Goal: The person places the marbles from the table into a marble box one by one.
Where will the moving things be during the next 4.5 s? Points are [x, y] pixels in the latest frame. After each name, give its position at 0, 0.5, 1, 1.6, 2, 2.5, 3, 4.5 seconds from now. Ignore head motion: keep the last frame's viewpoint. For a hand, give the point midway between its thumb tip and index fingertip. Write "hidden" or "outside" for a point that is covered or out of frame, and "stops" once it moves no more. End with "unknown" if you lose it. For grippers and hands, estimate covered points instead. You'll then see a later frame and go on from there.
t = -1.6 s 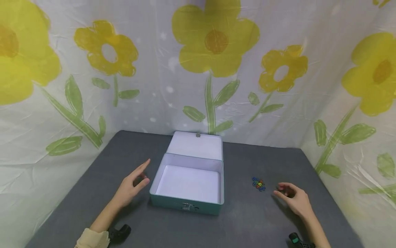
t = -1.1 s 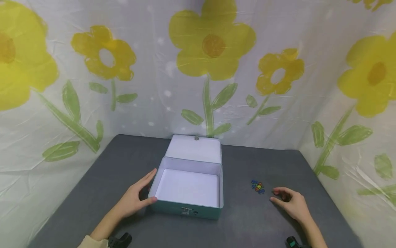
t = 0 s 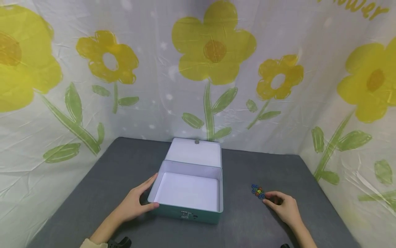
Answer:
blue glass marble: hidden hidden [262, 193] [264, 189] [261, 185] [254, 176] [242, 173] [197, 169]
right hand: [259, 198] [258, 195] [259, 194] [262, 190] [259, 185] [252, 176] [239, 174] [196, 170]

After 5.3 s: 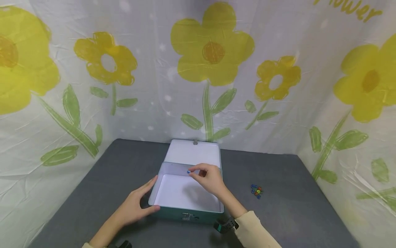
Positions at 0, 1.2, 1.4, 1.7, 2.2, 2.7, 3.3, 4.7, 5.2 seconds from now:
blue glass marble: [189, 172] [190, 186] stops
right hand: [186, 172] [200, 172] [205, 172] [214, 173] [234, 176] [250, 180] [259, 185] [258, 189] [259, 186]

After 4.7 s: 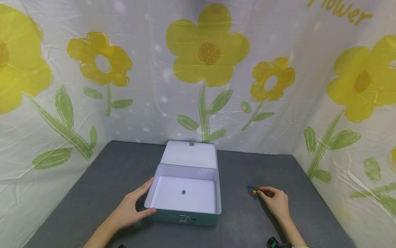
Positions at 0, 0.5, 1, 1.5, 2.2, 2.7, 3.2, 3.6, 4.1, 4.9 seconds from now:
gray glass marble: [257, 189] [258, 188] [258, 184] [256, 180] [237, 176] [224, 170] [212, 168] [200, 168] [188, 169] [187, 174]
right hand: [255, 190] [256, 186] [255, 182] [253, 179] [234, 175] [222, 171] [210, 168] [197, 169] [186, 169] [184, 174]

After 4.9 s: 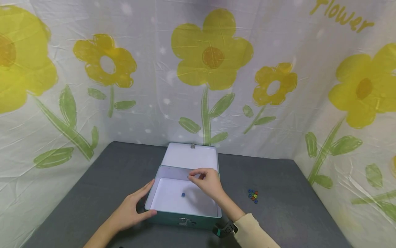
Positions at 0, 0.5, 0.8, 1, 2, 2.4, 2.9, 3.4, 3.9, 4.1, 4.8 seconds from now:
gray glass marble: [188, 176] [184, 190] stops
right hand: [185, 176] [186, 175] [192, 174] [198, 172] [228, 178] [239, 181] [249, 185] [253, 189] [253, 191] stops

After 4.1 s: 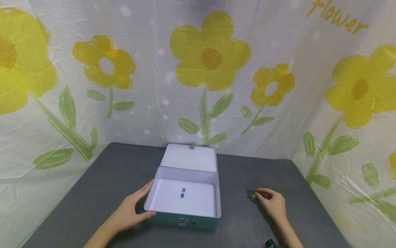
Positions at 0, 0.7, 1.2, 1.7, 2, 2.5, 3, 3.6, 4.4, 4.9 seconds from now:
red glass marble: [256, 192] [255, 192] [255, 192] [257, 188] [257, 185] [250, 179] [239, 175] [228, 170] [207, 167] [201, 164]
right hand: [252, 191] [252, 192] [253, 191] [253, 187] [254, 184] [246, 179] [235, 175] [225, 171] [206, 167] [198, 165]

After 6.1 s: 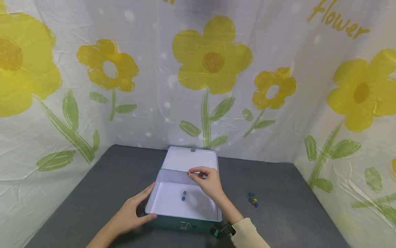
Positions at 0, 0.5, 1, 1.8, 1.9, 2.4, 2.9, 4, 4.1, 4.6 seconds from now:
red glass marble: [189, 173] [189, 174] [189, 177] [199, 187] [201, 188] [208, 195] stops
right hand: [186, 173] [186, 174] [186, 176] [191, 174] [192, 174] [204, 175] [215, 177] [245, 184] [246, 184] [252, 189]

